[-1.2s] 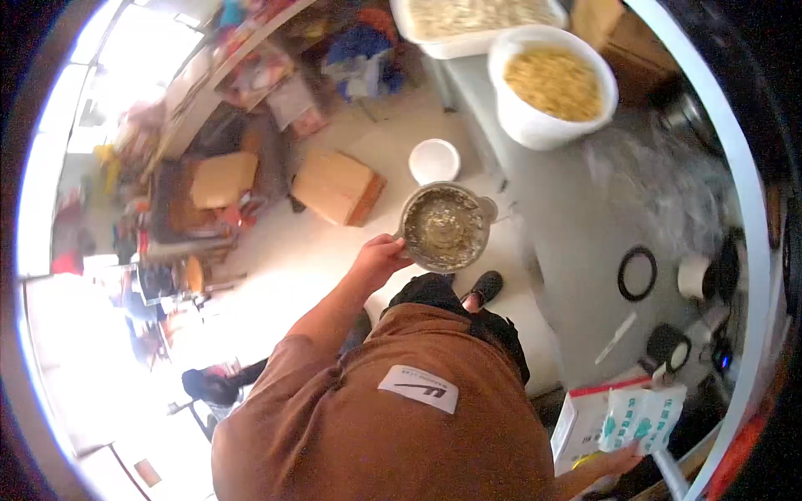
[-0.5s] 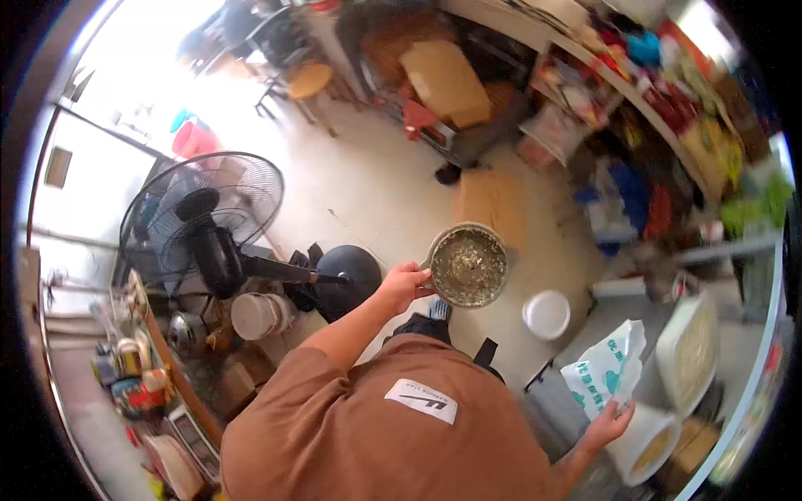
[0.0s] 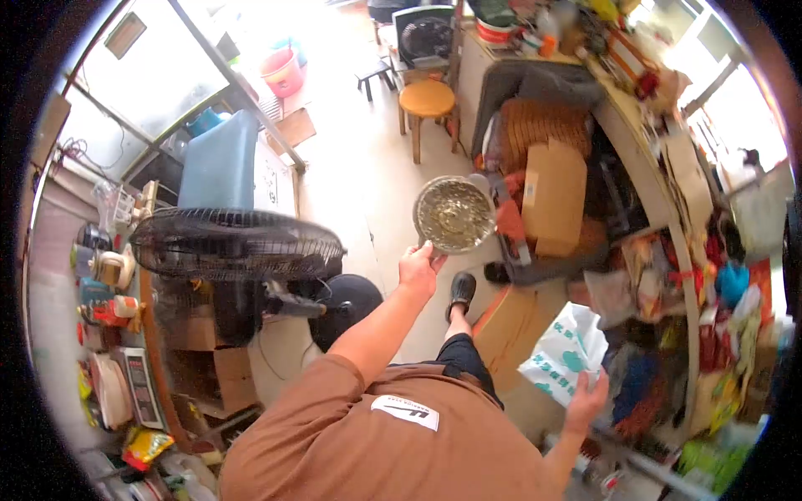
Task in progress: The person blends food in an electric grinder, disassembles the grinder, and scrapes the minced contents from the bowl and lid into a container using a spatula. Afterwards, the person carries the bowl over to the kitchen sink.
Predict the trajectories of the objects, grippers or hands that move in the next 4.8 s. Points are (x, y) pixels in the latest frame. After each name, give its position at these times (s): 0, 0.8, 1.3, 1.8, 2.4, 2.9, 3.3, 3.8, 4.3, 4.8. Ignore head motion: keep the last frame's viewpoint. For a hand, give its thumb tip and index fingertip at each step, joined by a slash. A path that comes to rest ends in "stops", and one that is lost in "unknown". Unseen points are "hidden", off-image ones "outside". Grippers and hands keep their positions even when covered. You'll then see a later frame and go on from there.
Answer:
metal grinder bowl with clear lid: (454, 214) (401, 199) (328, 100) (308, 32) outside outside outside outside outside outside
white plastic bag with teal print: (565, 353) (525, 234) (415, 56) outside outside (488, 32) (506, 60) (500, 59) hidden hidden
left hand: (432, 243)/(428, 242) (389, 230)/(388, 228) (311, 123)/(316, 121) (292, 43)/(294, 44) outside outside outside outside outside outside
right hand: (586, 375)/(597, 366) (545, 248)/(548, 230) (432, 82)/(432, 74) (403, 5)/(397, 2) (438, 1)/outside (484, 45)/(489, 49) (494, 73)/(508, 78) (466, 52)/(466, 56) (440, 11)/(438, 13) outside

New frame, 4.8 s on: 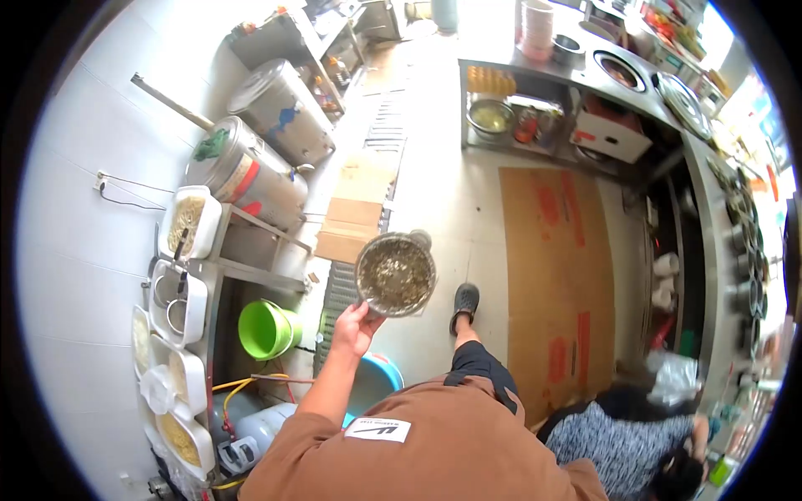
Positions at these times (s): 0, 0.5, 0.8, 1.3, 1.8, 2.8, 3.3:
metal grinder bowl with clear lid: (396, 274) (339, 136) (348, 58) outside outside outside outside
left hand: (365, 303)/(368, 295) (321, 158)/(324, 155) (330, 70)/(331, 70) (360, 2)/(362, 2) outside outside outside
right hand: (512, 423)/(513, 422) (486, 130)/(490, 134) (453, 97)/(454, 101) (432, 14)/(433, 15) (461, 1)/(463, 3) outside outside

